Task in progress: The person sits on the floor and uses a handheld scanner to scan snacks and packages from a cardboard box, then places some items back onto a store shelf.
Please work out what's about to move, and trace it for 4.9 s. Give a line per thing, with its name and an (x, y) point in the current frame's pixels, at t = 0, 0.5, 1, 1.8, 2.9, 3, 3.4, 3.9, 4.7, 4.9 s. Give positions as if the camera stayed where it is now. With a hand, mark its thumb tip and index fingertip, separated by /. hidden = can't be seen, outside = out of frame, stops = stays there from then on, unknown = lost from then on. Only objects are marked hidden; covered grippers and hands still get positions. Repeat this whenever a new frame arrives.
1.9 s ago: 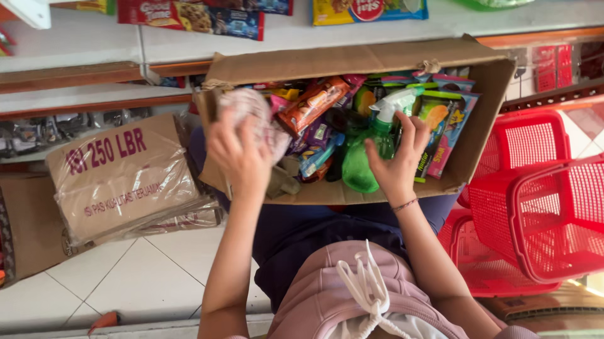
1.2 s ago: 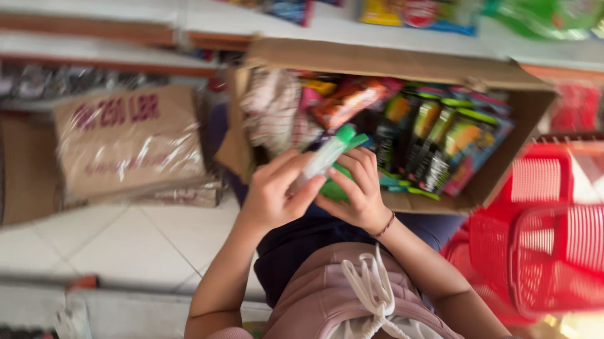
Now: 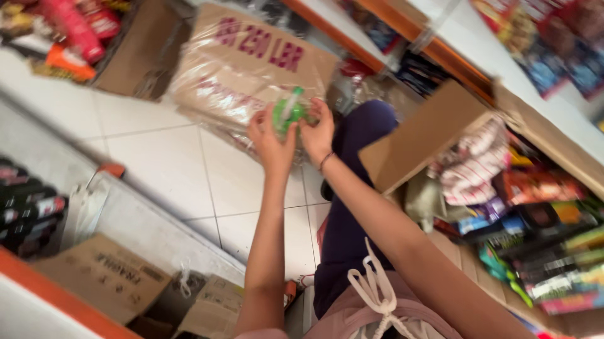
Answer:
green spray bottle: (290, 113) (308, 114) stops
black handheld barcode scanner: (538, 217) (538, 217) (538, 217) (510, 226) (532, 227) (551, 235) (581, 320) (539, 225) outside outside
black and green Nextar snack pack: (571, 250) (571, 250) (571, 250) (567, 263) (573, 280) (580, 279) (558, 248) (569, 262) outside outside
left hand: (293, 125)/(272, 106) (428, 185)/(438, 177) (484, 247)/(496, 213) (470, 246)/(485, 221) (482, 252)/(518, 221) (496, 249)/(531, 207) (526, 322)/(541, 304) (497, 244)/(525, 208) (571, 236)/outside outside
right hand: (300, 119)/(310, 98) (441, 201)/(461, 188) (483, 243)/(494, 229) (560, 241)/outside (570, 298)/(599, 308) (556, 295)/(599, 290) (555, 285)/(575, 277) (539, 298)/(541, 306) outside outside

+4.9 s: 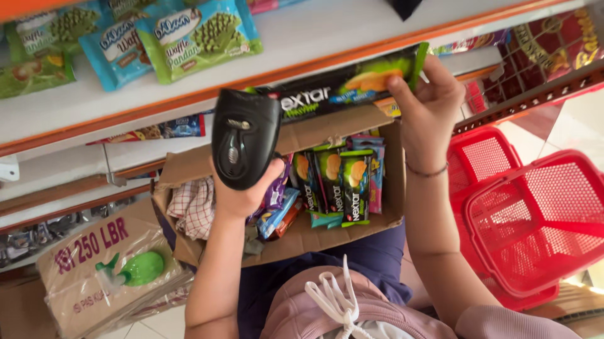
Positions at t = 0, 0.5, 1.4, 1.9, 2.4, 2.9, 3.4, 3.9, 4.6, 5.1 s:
black handheld barcode scanner: (244, 137) (287, 77) (521, 25) (535, 10) (523, 27) (368, 148) (278, 195) (277, 205) (274, 209) (326, 226)
black and green Nextar snack pack: (338, 89) (362, 31) (545, 6) (538, 3) (519, 8) outside stops
black and green Nextar snack pack: (355, 187) (355, 187) (355, 187) (355, 187) (355, 187) (355, 187) (352, 174) (340, 193) (325, 191) (324, 181)
left hand: (278, 166)/(266, 149) (309, 103)/(285, 59) (507, 53)/outside (519, 43)/outside (508, 58)/(515, 15) (368, 164)/(369, 138) (289, 210)/(284, 199) (289, 222)/(286, 214) (287, 225)/(262, 195) (342, 251)/(336, 238)
right hand: (389, 81)/(400, 61) (410, 26)/(418, 6) (603, 11)/outside outside (594, 8)/(598, 2) (405, 122)/(407, 110) (331, 180)/(330, 165) (350, 181)/(364, 158) (359, 195)/(359, 178) (351, 205)/(361, 181)

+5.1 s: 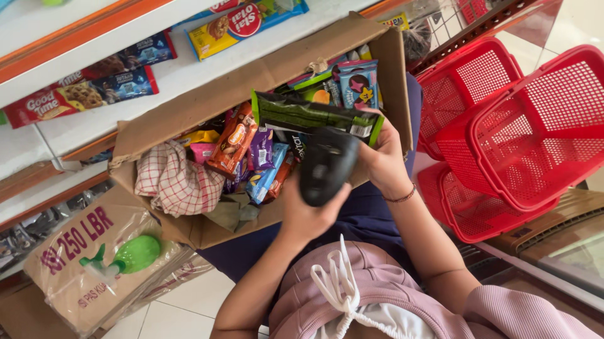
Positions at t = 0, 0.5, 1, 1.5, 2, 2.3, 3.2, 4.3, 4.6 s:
black handheld barcode scanner: (327, 166) (276, 143) (313, 126) outside outside outside outside outside (366, 27)
black and green Nextar snack pack: (317, 117) (328, 144) (383, 93) outside outside outside outside outside hidden
left hand: (349, 190)/(340, 178) (301, 168)/(293, 141) (339, 145)/(302, 88) (485, 6)/outside outside outside outside outside (386, 55)/(378, 36)
right hand: (351, 140)/(359, 111) (380, 140)/(372, 115) (420, 106)/(428, 89) outside outside outside outside outside outside

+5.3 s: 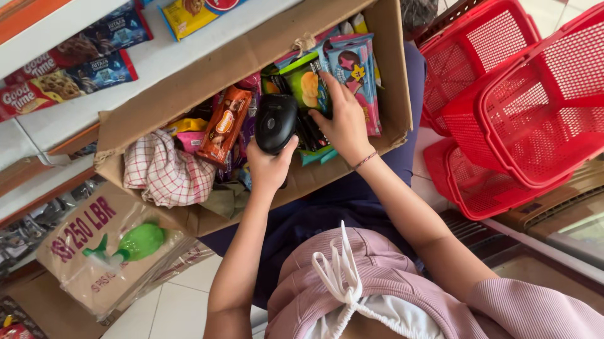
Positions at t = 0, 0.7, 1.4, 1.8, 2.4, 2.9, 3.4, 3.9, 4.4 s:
black handheld barcode scanner: (276, 123) (268, 131) (271, 150) (268, 157) (304, 197) (301, 165) (345, 107) outside outside
black and green Nextar snack pack: (310, 97) (332, 143) (315, 108) (330, 107) (314, 100) (361, 93) (419, 53) outside outside
left hand: (295, 137)/(287, 130) (285, 160)/(280, 123) (291, 163)/(275, 144) (285, 170)/(276, 158) (330, 227)/(321, 149) (321, 194)/(308, 139) (372, 136)/(339, 74) outside outside
right hand: (313, 114)/(323, 72) (317, 127)/(303, 135) (360, 105)/(345, 101) (374, 104)/(358, 99) (336, 192)/(342, 143) (365, 132)/(364, 103) (463, 45)/(480, 8) outside outside

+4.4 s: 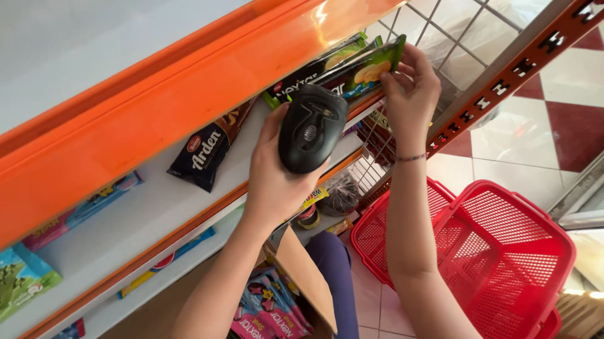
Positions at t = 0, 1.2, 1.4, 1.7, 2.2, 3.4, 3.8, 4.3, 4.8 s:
black handheld barcode scanner: (311, 129) (252, 262) (221, 322) outside outside outside outside outside outside
black and green Nextar snack pack: (351, 77) (331, 95) hidden hidden hidden hidden hidden hidden hidden
pink and blue Nextar Star pack: (276, 309) (276, 309) (276, 309) (277, 334) outside (279, 331) (281, 336) outside outside
left hand: (326, 148)/(314, 112) (273, 277)/(262, 257) outside/(234, 324) outside outside outside outside outside outside
right hand: (385, 73)/(399, 43) (362, 151)/(376, 132) (327, 224)/(335, 210) (285, 320)/(281, 298) outside/(272, 324) (308, 333)/(300, 315) outside/(304, 322) outside outside

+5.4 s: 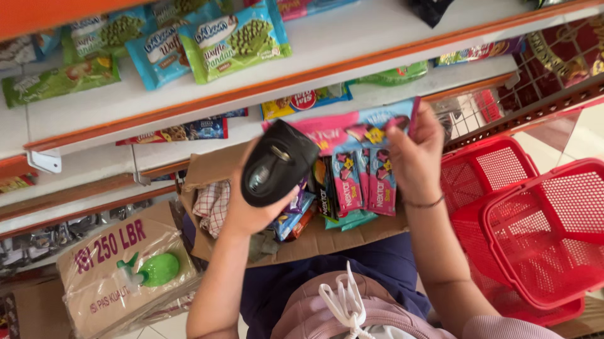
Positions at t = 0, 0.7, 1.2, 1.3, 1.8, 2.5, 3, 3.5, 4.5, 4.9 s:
black handheld barcode scanner: (278, 163) (272, 70) (267, 76) (247, 102) (328, 200) (317, 203) (305, 208) (294, 212) (284, 221) (317, 230)
pink and blue Nextar Star pack: (344, 130) (335, 42) (330, 36) (321, 38) (321, 38) hidden hidden hidden hidden hidden
pink and blue Nextar Star pack: (346, 179) (346, 179) (346, 179) (346, 179) (346, 179) (343, 195) (359, 225) (362, 199) (324, 212) (338, 240)
left hand: (299, 191)/(277, 135) (284, 99)/(271, 60) (284, 101)/(263, 63) (270, 127)/(245, 95) (336, 214)/(333, 206) (328, 223)/(326, 211) (316, 236)/(317, 208) (313, 227)/(308, 216) (306, 246)/(301, 213) (322, 268)/(327, 240)
right hand: (387, 128)/(400, 117) (381, 32)/(390, 11) (392, 44)/(414, 17) (402, 84)/(420, 67) (350, 207)/(361, 184) (352, 208)/(354, 193) (368, 229)/(345, 227) (402, 210)/(387, 207) (352, 259)/(352, 247) (355, 221)/(360, 189)

